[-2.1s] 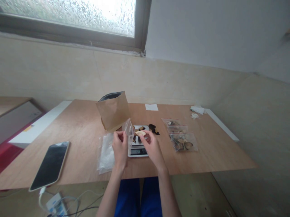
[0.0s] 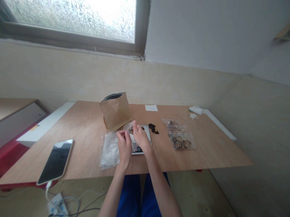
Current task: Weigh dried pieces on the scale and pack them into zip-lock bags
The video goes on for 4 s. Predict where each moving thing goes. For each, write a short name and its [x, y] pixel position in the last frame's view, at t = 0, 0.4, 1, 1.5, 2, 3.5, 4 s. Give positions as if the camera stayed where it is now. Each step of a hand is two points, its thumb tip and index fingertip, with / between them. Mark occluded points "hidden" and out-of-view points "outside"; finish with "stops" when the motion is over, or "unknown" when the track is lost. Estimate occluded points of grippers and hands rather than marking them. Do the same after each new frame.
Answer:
clear zip-lock bag: [130, 134] [126, 132] [122, 130] [125, 131] [125, 132] [130, 136] [129, 136]
bunch of dark and tan dried pieces: [131, 130] [126, 132] [122, 132] [124, 134] [125, 136] hidden hidden
bunch of brown dried pieces: [136, 130] [136, 130] [134, 129] [136, 129] [142, 124] [132, 135] hidden
left hand: [127, 131]/[126, 133] [119, 130]/[118, 133] [115, 130]/[114, 132] [117, 131]/[116, 134] [118, 131]/[116, 134] [123, 129]/[122, 133] [121, 130]/[119, 134]
right hand: [134, 122]/[131, 131] [142, 120]/[139, 121] [133, 131]/[133, 127] [134, 130]/[135, 130] [140, 123]/[140, 124] [129, 118]/[130, 123] [136, 125]/[135, 123]

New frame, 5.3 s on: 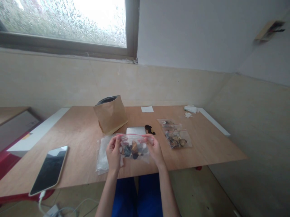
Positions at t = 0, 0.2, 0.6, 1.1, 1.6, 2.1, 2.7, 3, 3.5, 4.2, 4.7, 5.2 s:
left hand: [120, 136]/[123, 136] [119, 137]/[122, 138] [118, 137]/[122, 136] [119, 138]/[122, 139] [119, 140]/[122, 141] [125, 141]/[127, 140] [123, 142]/[124, 144] [124, 141]/[126, 143] [125, 142]/[126, 142] [127, 142]/[128, 142] [128, 142]/[129, 142] [131, 143]/[131, 143]
right hand: [145, 137]/[143, 136] [144, 139]/[143, 139] [150, 137]/[143, 136] [155, 135]/[148, 137] [154, 134]/[149, 138] [150, 136]/[147, 137] [149, 137]/[147, 139] [146, 140]/[144, 141] [147, 138]/[144, 140] [145, 138]/[142, 139] [146, 138]/[144, 139] [143, 140]/[142, 141]

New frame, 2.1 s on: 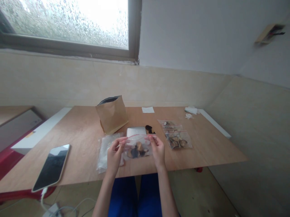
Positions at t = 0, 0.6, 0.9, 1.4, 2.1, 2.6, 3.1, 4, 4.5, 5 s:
left hand: [125, 140]/[128, 140] [123, 141]/[125, 143] [125, 140]/[127, 143] [126, 141]/[126, 142] [127, 142]/[128, 141] [128, 141]/[129, 142] [131, 143]/[132, 142] [133, 144]/[134, 146] stops
right hand: [150, 136]/[147, 136] [149, 137]/[147, 139] [146, 140]/[144, 141] [147, 138]/[145, 139] [146, 138]/[143, 139] [147, 138]/[144, 139] [143, 140]/[142, 140] [141, 143]/[140, 144] [140, 142]/[139, 143] [137, 143]/[136, 142]

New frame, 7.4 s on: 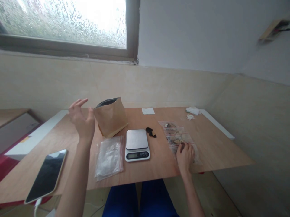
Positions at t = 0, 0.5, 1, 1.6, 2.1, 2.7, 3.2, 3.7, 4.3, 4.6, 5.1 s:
brown paper pouch with red label: [111, 117] [114, 119] [117, 128] [118, 132] [120, 134] [121, 136] [120, 134] [121, 133] [121, 131] [121, 131] [119, 128]
dark curled dried peel: [150, 132] [149, 131] [150, 130] [136, 137] stops
tan and black dried peel piece: hidden hidden hidden hidden hidden hidden hidden [130, 140] [134, 135] [136, 135] [142, 144]
left hand: [92, 108]/[88, 100] [104, 112]/[104, 114] [107, 132]/[104, 125] [106, 142]/[107, 136] [111, 149]/[113, 141] [118, 155]/[120, 145] [116, 150]/[117, 142] [116, 145]/[117, 138] [118, 142]/[118, 136] [115, 139]/[116, 136] [111, 136]/[112, 135]
right hand: [181, 145]/[183, 142] [152, 135]/[149, 128] [152, 133]/[147, 130] [140, 132]/[137, 127] [125, 146]/[117, 144] unknown

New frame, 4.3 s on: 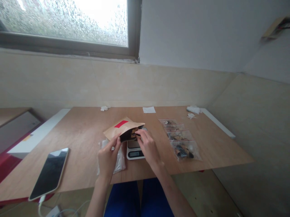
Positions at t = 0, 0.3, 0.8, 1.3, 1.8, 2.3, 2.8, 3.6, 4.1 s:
tan and black dried peel piece: [135, 133] [138, 133] [143, 142] [143, 141] [142, 142] [138, 141] [150, 140] [141, 145] [141, 144]
tan and black dried peel fragment: hidden hidden hidden hidden hidden [132, 143] [134, 152] [134, 152] [134, 160]
left hand: [120, 140]/[120, 134] [117, 138]/[117, 134] [113, 135]/[113, 133] stops
right hand: [139, 137]/[134, 134] [144, 138]/[141, 135] [145, 143]/[144, 140] [145, 142]/[143, 139] [144, 142]/[141, 139] [137, 142]/[136, 138] [147, 140]/[150, 134] [142, 147]/[140, 142] [138, 161]/[133, 160]

